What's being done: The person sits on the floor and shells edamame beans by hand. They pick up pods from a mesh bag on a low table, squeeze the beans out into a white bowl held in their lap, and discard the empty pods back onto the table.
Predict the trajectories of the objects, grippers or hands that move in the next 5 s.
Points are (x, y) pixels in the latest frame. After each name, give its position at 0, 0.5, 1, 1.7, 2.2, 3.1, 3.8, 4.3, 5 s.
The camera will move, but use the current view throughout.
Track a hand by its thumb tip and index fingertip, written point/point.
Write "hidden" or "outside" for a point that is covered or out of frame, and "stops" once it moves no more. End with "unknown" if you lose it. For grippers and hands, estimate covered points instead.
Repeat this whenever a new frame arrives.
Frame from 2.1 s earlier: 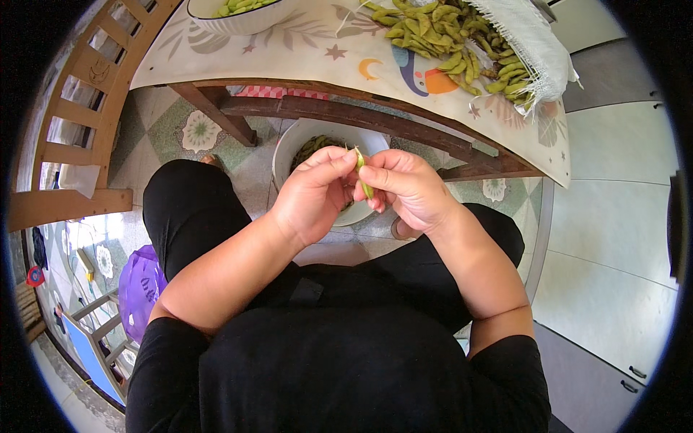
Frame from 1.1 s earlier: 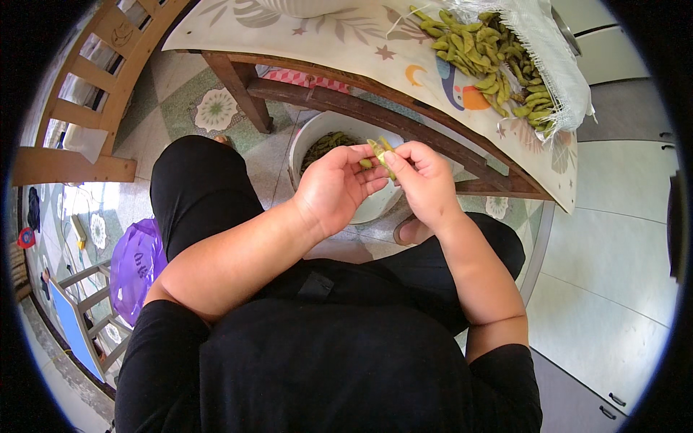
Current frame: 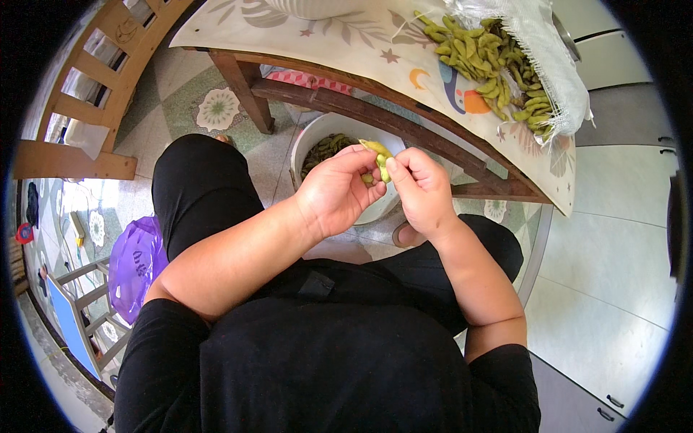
white plastic bucket: (345, 167) (345, 167) (345, 167) (345, 167) (345, 167) (345, 167) (345, 167) (382, 199) (321, 210)
handful of shelled green beans: (367, 179) (367, 176) (368, 177) (365, 185) (336, 174) (339, 198) (257, 209) (215, 209) (210, 217)
left hand: (372, 150)/(373, 153) (371, 151)/(375, 154) (372, 150)/(378, 152) (381, 159)/(380, 167) (339, 158)/(348, 153) (339, 185)/(348, 173) (253, 189)/(264, 186) (201, 190)/(214, 182) (200, 197)/(210, 190)
right hand: (390, 164)/(391, 174) (391, 161)/(397, 171) (394, 158)/(396, 169) (394, 156)/(393, 168) (407, 180)/(407, 164) (442, 242)/(433, 240) (379, 232)/(372, 240) (430, 235)/(416, 233) (372, 242)/(367, 241)

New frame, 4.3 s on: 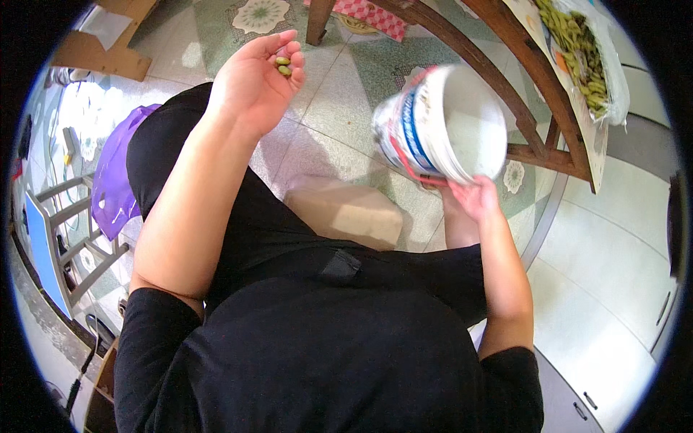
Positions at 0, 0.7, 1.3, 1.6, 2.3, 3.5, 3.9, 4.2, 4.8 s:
white plastic bucket: (439, 126) (380, 116) (352, 108) (352, 108) (352, 108) (406, 108) (422, 109) stops
handful of shelled green beans: (284, 66) (271, 76) (339, 93) (357, 91) (373, 107) hidden hidden hidden hidden
left hand: (276, 38)/(295, 36) (269, 48)/(281, 45) (337, 70)/(349, 76) (355, 74)/(364, 79) (375, 92)/(385, 96) outside (487, 74)/(487, 80) (519, 84)/(521, 93) (453, 18)/(456, 24)
right hand: (475, 174)/(458, 171) (423, 165)/(413, 165) (436, 105)/(434, 107) (428, 80)/(430, 79) (421, 87)/(422, 84) (455, 136)/(452, 139) (569, 87)/(564, 86) (587, 70)/(585, 66) (604, 45)/(600, 35)

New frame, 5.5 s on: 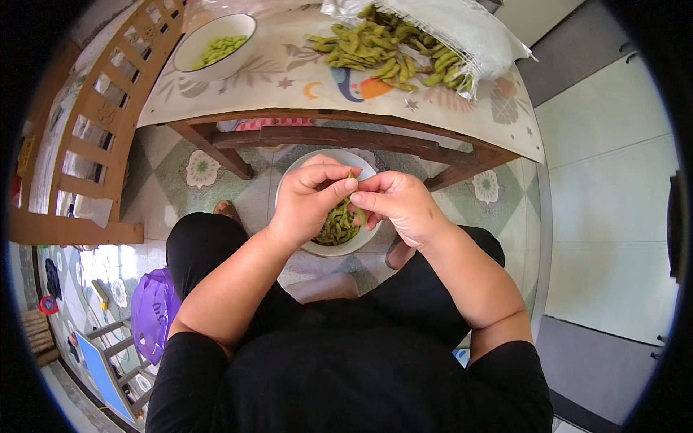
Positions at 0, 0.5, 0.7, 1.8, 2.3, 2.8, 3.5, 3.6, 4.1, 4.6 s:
green edamame pod: (355, 195) (367, 196) (351, 203) (344, 191) (344, 187) (345, 180) (345, 177) (346, 177) (343, 175) (342, 167)
left hand: (352, 185)/(355, 178) (362, 175)/(366, 171) (345, 181)/(349, 176) (323, 162)/(335, 161) (326, 164)/(336, 164) (322, 170)/(333, 163) (330, 173)/(334, 173) (327, 173)/(332, 174) (331, 176)/(334, 174) (335, 177)/(340, 179)
right hand: (357, 195)/(352, 196) (369, 181)/(362, 190) (353, 187)/(346, 195) (344, 175)/(342, 181) (340, 179)/(344, 180) (342, 176)/(343, 174) (346, 174)/(344, 173) (346, 174)/(344, 173) (345, 173)/(344, 175) (347, 167)/(340, 167)

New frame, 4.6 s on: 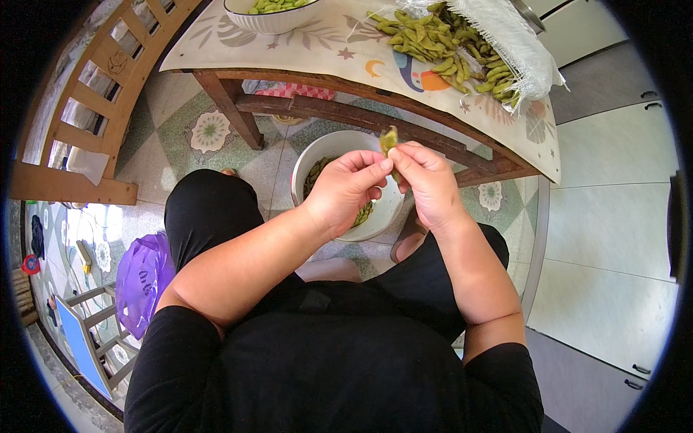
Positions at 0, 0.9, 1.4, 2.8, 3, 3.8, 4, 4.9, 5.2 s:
green edamame pod: (391, 152) (383, 158) (377, 153) (367, 155) (380, 143) (374, 143) (374, 145) (373, 142) (377, 138)
left hand: (384, 160)/(386, 163) (377, 161)/(379, 163) (370, 155)/(375, 161) (369, 159)/(376, 154) (369, 154)/(376, 150) (376, 157)/(379, 163) (375, 159)/(377, 165) (372, 154)/(372, 169) (372, 151)/(380, 161)
right hand: (397, 152)/(386, 151) (394, 165)/(388, 173) (387, 163)/(382, 175) (381, 163)/(384, 168) (391, 151)/(387, 160) (387, 167)/(385, 179) (386, 168)/(381, 179) (385, 161)/(375, 176) (392, 156)/(384, 173)

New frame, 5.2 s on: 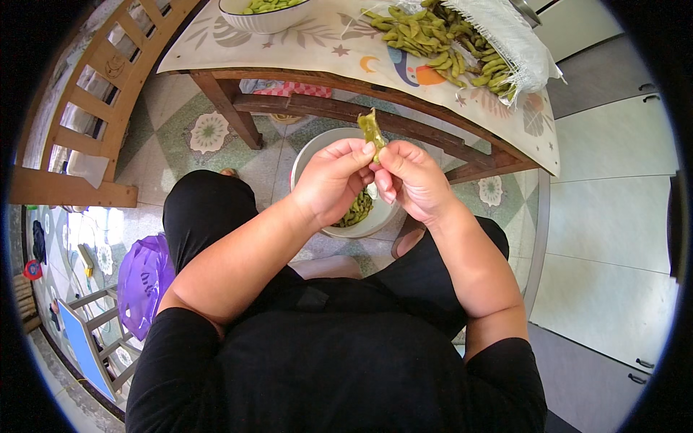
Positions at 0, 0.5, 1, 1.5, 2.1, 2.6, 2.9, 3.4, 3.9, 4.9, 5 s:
green edamame pod: hidden hidden hidden hidden hidden hidden (432, 34) (394, 138) (388, 144) (374, 170) (374, 168)
handful of shelled green beans: hidden hidden hidden (351, 166) (349, 164) (350, 164) (350, 161) (349, 156) (348, 149) hidden hidden
left hand: (367, 146)/(376, 156) (367, 148)/(374, 145) (366, 153)/(360, 144) (373, 167)/(364, 155) (347, 144)/(360, 144) (355, 142)/(370, 143) (362, 130)/(373, 133) (377, 133)/(382, 134) (379, 144)/(379, 138) (371, 153)/(372, 155) (371, 152)/(374, 153)
right hand: (388, 150)/(380, 167) (379, 148)/(381, 156) (382, 151)/(391, 164) (384, 154)/(382, 165) (385, 155)/(389, 155) (432, 41)/(434, 45) (420, 31)/(430, 32) (397, 150)/(399, 130) (396, 157)/(388, 153) (379, 166)/(371, 174) (380, 164)/(373, 172)

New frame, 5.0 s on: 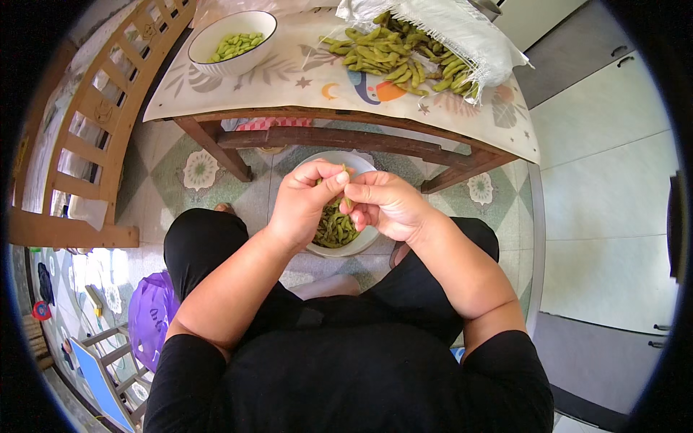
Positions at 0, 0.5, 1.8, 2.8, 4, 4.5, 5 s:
green edamame pod: (348, 188) (350, 178) (348, 186) (348, 172) (339, 170) (341, 170) (354, 182)
left hand: (343, 175)/(346, 175) (343, 179)/(348, 173) (335, 170)/(344, 173) (336, 173)/(342, 169) (339, 176)/(343, 175) (338, 177)/(341, 173) (321, 171)/(330, 172)
right hand: (353, 184)/(348, 193) (353, 188)/(353, 190) (358, 177)/(347, 186) (354, 172)/(354, 173) (348, 170)/(347, 166) (349, 168)/(347, 163) (357, 159)/(360, 154)

